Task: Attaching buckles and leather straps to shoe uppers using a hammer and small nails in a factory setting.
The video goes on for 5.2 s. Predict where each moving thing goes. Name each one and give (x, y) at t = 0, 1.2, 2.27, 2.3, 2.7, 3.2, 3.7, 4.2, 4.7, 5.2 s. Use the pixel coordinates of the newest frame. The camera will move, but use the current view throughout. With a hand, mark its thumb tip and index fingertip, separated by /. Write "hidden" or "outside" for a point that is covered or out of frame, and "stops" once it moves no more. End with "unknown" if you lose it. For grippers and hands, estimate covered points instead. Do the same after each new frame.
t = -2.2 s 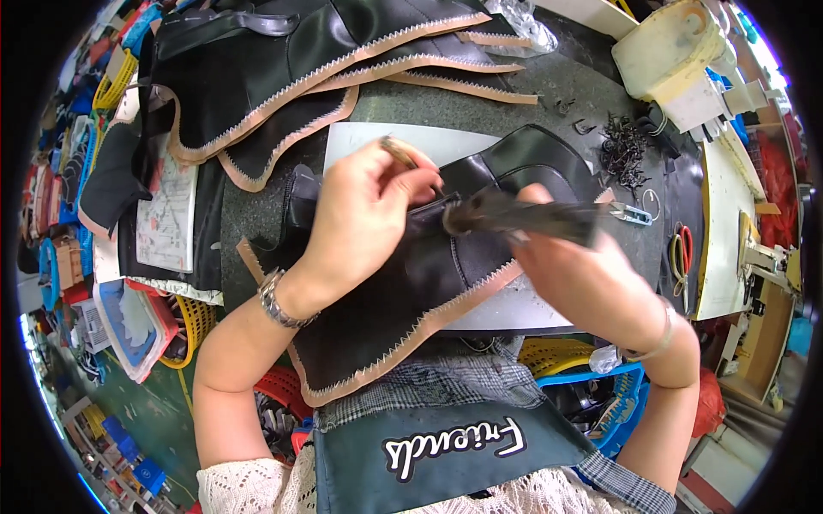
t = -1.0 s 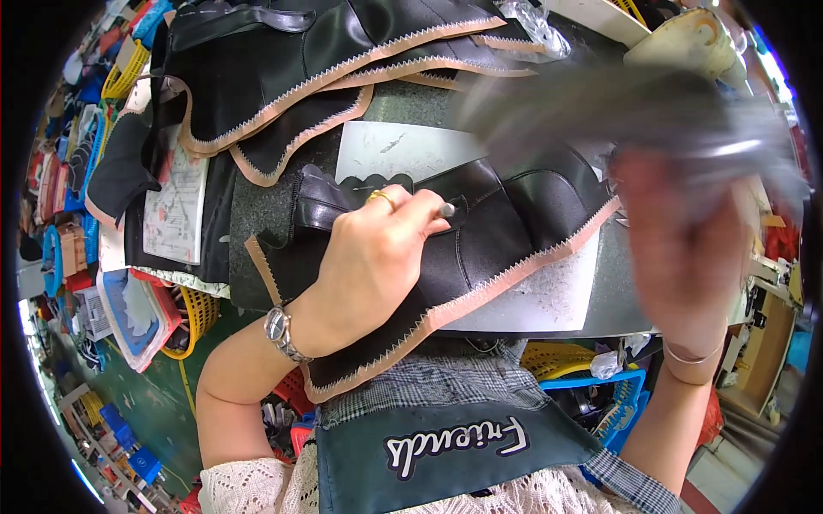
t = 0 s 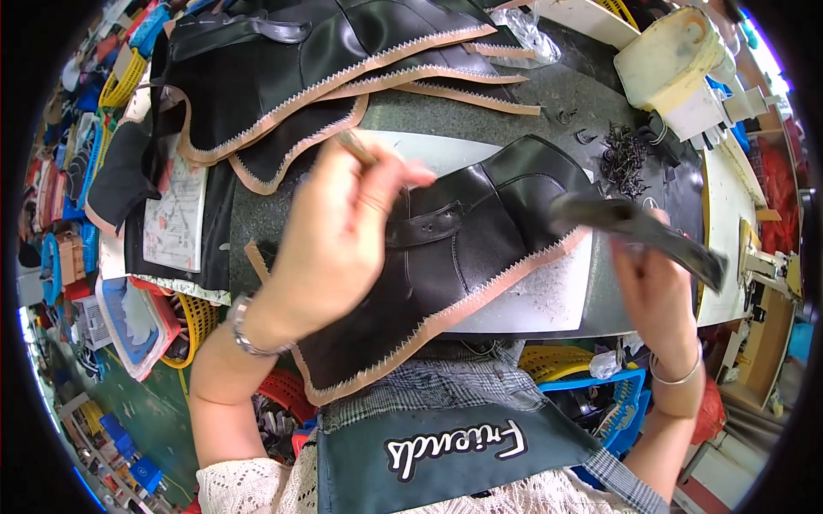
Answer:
metal hammer: (637, 231) (656, 263) stops
brass hole punch: (358, 149) (395, 225) (414, 261) (410, 263) (407, 269) (403, 273) (404, 254) (404, 256) (400, 264) (412, 272)
black leather shoe upper: (431, 263) (435, 275) (438, 305) (438, 306) (440, 306) (440, 308) (433, 307) (437, 306) (440, 300) (444, 293)
left hand: (394, 162)/(398, 167) (407, 286)/(400, 276) (411, 308)/(402, 296) (413, 308)/(403, 294) (415, 305)/(392, 294) (416, 310)/(381, 298) (428, 282)/(417, 298) (420, 297)/(412, 300) (410, 302)/(399, 296) (408, 318)/(404, 301)
right hand: (613, 243)/(623, 221) (516, 243)/(515, 231) (440, 294)/(435, 267) (440, 291)/(435, 259) (447, 290)/(457, 271) (441, 295)/(446, 277) (449, 295)/(456, 288) (450, 290)/(477, 278) (457, 286)/(502, 276) (456, 286)/(493, 275)

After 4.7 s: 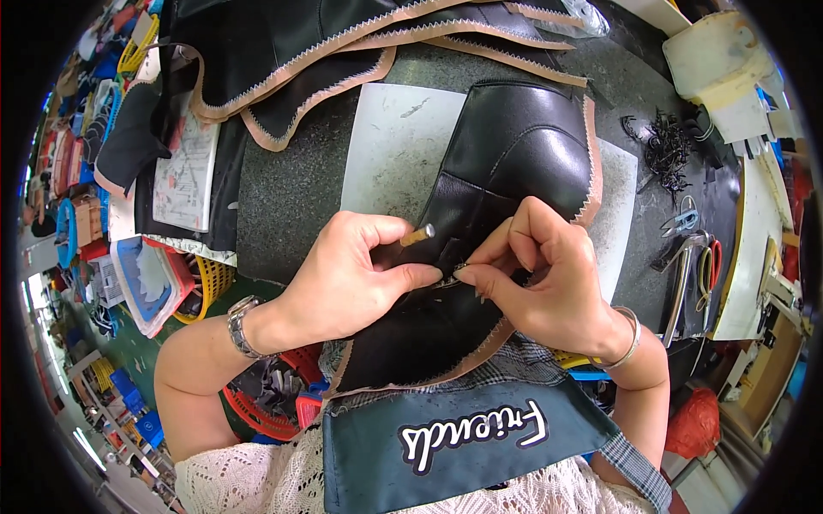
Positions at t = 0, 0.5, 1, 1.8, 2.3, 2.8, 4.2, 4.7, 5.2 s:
brass hole punch: (415, 236) (428, 247) (421, 258) (411, 245) (419, 246) (457, 314) (466, 298) (488, 309) (466, 259)
black leather shoe upper: (457, 283) (461, 276) (456, 237) (455, 240) (455, 241) (479, 291) (490, 270) (496, 259) (486, 237)
left hand: (424, 279)/(412, 272) (421, 297)/(417, 279) (439, 288)/(432, 264) (443, 281)/(431, 268) (428, 268)/(400, 283) (442, 291)/(442, 274) (425, 293)/(470, 253) (449, 291)/(489, 255) (432, 251)/(464, 224)
right hand: (476, 267)/(528, 262) (476, 266)/(518, 259) (468, 269)/(483, 261) (465, 265)/(489, 252) (465, 272)/(492, 261) (477, 280)/(452, 246) (528, 277)/(535, 237) (533, 288)/(546, 271) (538, 262)/(538, 231)

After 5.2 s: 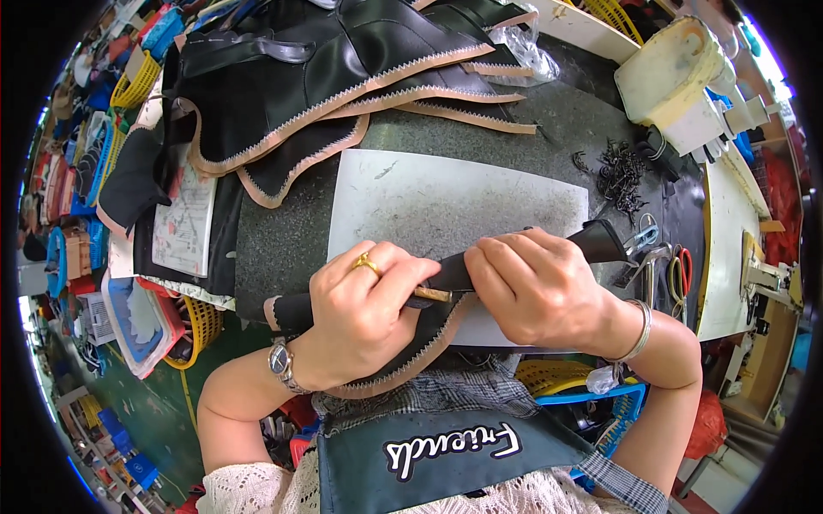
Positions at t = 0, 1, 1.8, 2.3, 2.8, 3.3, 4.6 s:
metal hammer: (649, 270) (649, 270) (649, 270) (649, 270) (649, 270) (649, 270) (508, 274)
brass hole punch: (432, 294) (424, 287) (356, 184) (345, 136) (337, 96) (282, 89) (425, 240)
black leather shoe upper: (453, 276) (423, 309) (402, 267) (111, 142) (130, 180) stops
black leather shoe upper: (306, 77) (306, 77) (306, 77) (306, 77) (319, 67) (327, 57) (437, 282)
small metal buckle: hidden hidden (407, 202) (105, 84) hidden hidden hidden
left hand: (404, 290)/(427, 266) (404, 280)/(405, 266) (371, 220)/(370, 191) (75, 112)/(78, 104) (329, 95)/(337, 76) (292, 105)/(291, 102) (412, 260)/(424, 220)
right hand: (495, 292)/(491, 265) (453, 274)/(455, 259) (455, 256)/(416, 213) (505, 190)/(488, 168) (604, 232)/(602, 216) (650, 290)/(653, 284) (521, 290)/(526, 262)

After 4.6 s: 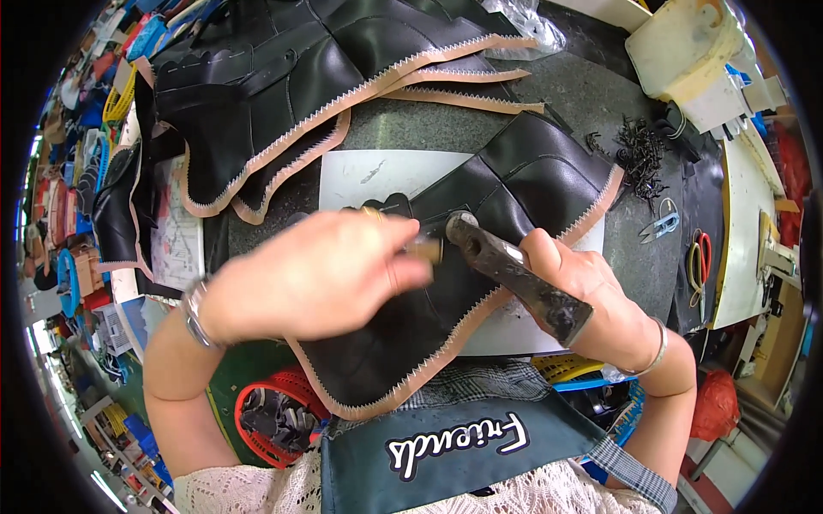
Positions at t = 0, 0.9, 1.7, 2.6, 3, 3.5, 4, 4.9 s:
metal hammer: (517, 276) (556, 268) (651, 180) (528, 263) (530, 262) (633, 176) (538, 239) (537, 243)
brass hole punch: (422, 249) (418, 177) (435, 173) (381, 195) (386, 195) (429, 211) (395, 192) (397, 193)
black leather shoe upper: (437, 296) (443, 271) (440, 265) (429, 278) stops
left hand: (408, 273)/(420, 226) (441, 203)/(446, 194) (454, 196)/(455, 192) (405, 212)/(406, 207) (414, 211)/(411, 209) (430, 226)/(425, 220) (415, 208)/(418, 209) (420, 211)/(420, 211)
right hand: (531, 295)/(535, 266) (540, 291)/(548, 259) (621, 222)/(636, 188) (543, 278)/(541, 271) (545, 275)/(543, 269) (598, 242)/(616, 193) (546, 257)/(539, 228) (539, 262)/(546, 242)

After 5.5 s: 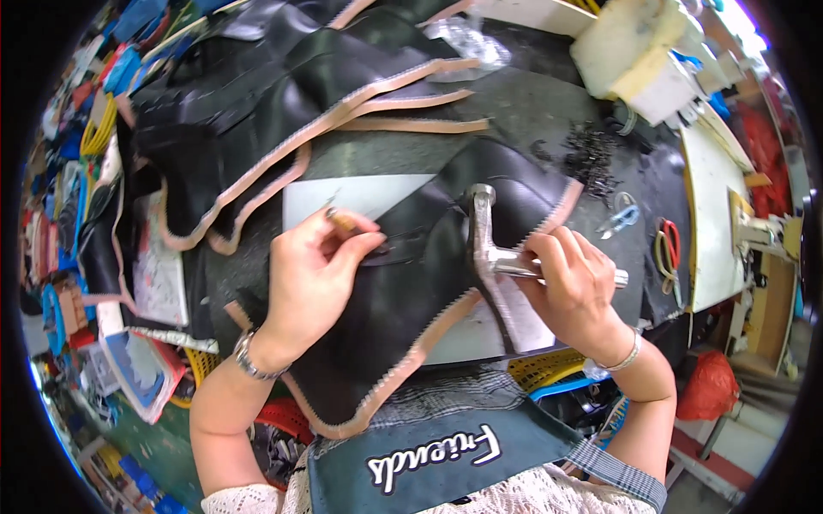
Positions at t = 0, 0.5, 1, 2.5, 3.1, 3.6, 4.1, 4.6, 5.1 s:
metal hammer: (495, 261) (507, 298) stops
brass hole punch: (345, 224) (338, 217) (331, 209) (384, 284) stops
small metal buckle: hidden (538, 147) (402, 237) (398, 244) (391, 248) (388, 249) (394, 248) stops
right hand: (517, 268)/(533, 256) (546, 152)/(548, 133) (423, 248)/(422, 231) (428, 238)/(403, 233) (421, 239)/(399, 238) (429, 247)/(401, 244) (425, 248)/(404, 239) stops

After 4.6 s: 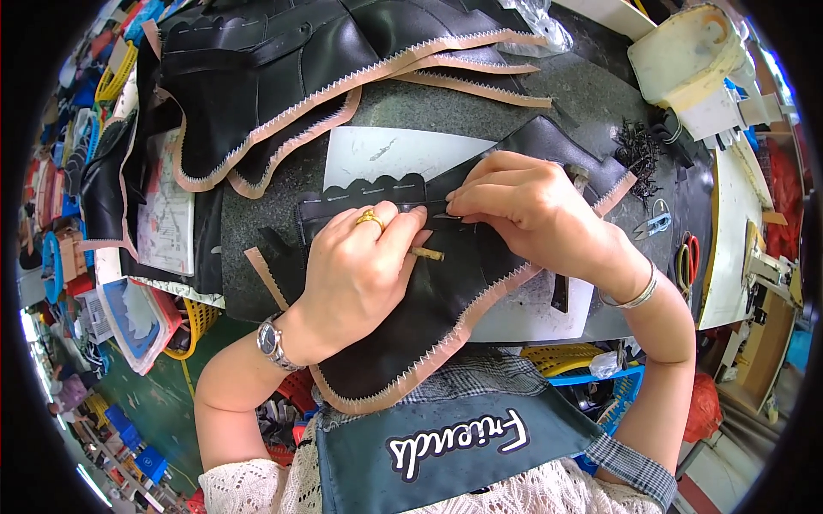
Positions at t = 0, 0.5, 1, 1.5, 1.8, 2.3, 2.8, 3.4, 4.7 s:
brass hole punch: (427, 253) (427, 254) (427, 255) (428, 254) (428, 255) (429, 253) (433, 252) (430, 253) (417, 160)
small metal buckle: (447, 213) (450, 214) (449, 213) (448, 214) (454, 207) (462, 193) (460, 206) (454, 210) hidden
left hand: (415, 240)/(417, 218) (415, 241)/(417, 217) (415, 240)/(417, 215) (416, 240)/(418, 215) (416, 241)/(417, 216) (407, 234)/(418, 216) (408, 236)/(421, 216) (403, 237)/(420, 216) (443, 187)/(452, 182)
right hand: (482, 217)/(462, 207) (480, 212)/(461, 202) (479, 213)/(459, 202) (482, 212)/(460, 203) (482, 211)/(465, 195) (484, 201)/(468, 185) (487, 204)/(471, 192) (484, 209)/(471, 199) (601, 160)/(603, 146)

